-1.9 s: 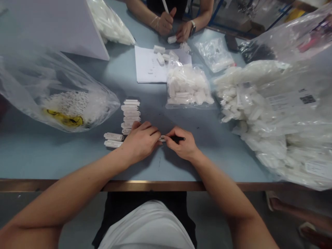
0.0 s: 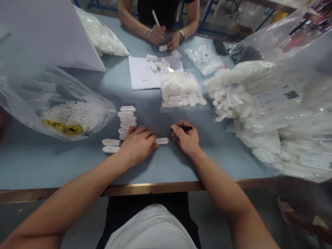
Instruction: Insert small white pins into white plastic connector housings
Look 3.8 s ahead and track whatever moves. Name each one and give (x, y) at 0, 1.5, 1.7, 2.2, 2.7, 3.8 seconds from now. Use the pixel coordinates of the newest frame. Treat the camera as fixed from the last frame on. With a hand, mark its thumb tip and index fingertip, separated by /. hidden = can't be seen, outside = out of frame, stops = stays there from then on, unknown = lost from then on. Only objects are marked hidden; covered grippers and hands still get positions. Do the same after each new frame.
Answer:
white connector housing: (161, 141) (162, 137) (146, 108) (127, 101) stops
small clear bag of housings: (181, 91) (181, 91) (181, 91) (181, 91) (181, 91) (182, 101)
left hand: (157, 144)/(154, 141) (158, 140)/(154, 138) (141, 112)/(137, 110) (115, 98)/(113, 98) unknown

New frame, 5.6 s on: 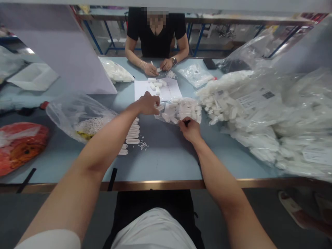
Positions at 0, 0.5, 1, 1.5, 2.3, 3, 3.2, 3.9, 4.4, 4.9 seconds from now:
black pen-like insertion tool: (186, 122) (198, 119) (197, 124) (148, 146) (148, 148) (166, 133) (167, 132) (168, 141) (167, 144) (165, 149)
white connector housing: hidden hidden (150, 121) (139, 127) (142, 131) (145, 131) (147, 134) (156, 147) stops
handful of white connector housings: hidden (182, 140) (182, 133) stops
left hand: (158, 114)/(158, 105) (178, 152)/(185, 143) (152, 125)/(154, 117) (139, 127)/(139, 122) (142, 134)/(144, 128) (147, 136)/(150, 127) (150, 138)/(151, 132) (155, 152)/(153, 144) stops
right hand: (179, 120)/(180, 126) (188, 115)/(190, 121) (188, 118)/(186, 126) (150, 144)/(149, 145) (150, 145)/(150, 146) (158, 134)/(157, 135) (159, 133)/(157, 133) (168, 142)/(159, 142) (169, 143)/(161, 145) (166, 144)/(166, 148)

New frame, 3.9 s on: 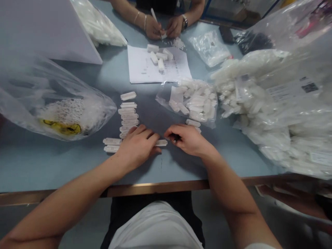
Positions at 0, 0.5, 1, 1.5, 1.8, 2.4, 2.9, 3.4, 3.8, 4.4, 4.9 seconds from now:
black pen-like insertion tool: (176, 138) (174, 141) (172, 146) (174, 142) (182, 143) (177, 154) (172, 150) (170, 147) stops
left hand: (159, 149)/(156, 139) (156, 146)/(155, 141) (159, 148)/(158, 142) (160, 147)/(157, 142) (159, 147)/(157, 143) (154, 136)/(152, 131) (149, 137)/(147, 140) (154, 134)/(156, 134) (152, 135)/(155, 137) (154, 137)/(157, 138) (154, 142)/(160, 140)
right hand: (176, 139)/(166, 139) (176, 139)/(166, 141) (174, 140)/(172, 144) (175, 139)/(167, 142) (177, 138)/(170, 141) (174, 145)/(168, 145) (171, 146)/(168, 144) (169, 145)/(167, 144) (169, 145)/(168, 143) (168, 143)/(169, 143) (168, 142)/(169, 143)

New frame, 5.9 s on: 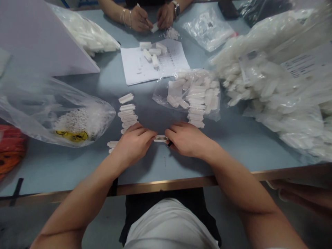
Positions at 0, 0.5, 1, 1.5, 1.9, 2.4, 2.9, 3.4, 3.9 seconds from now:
left hand: (154, 137)/(156, 135) (155, 135)/(153, 137) (149, 135)/(153, 135) (150, 135)/(154, 135) (154, 137)/(156, 138) (156, 139)/(159, 139) (152, 139)/(155, 139) (143, 135)/(146, 136) (144, 135)/(147, 136)

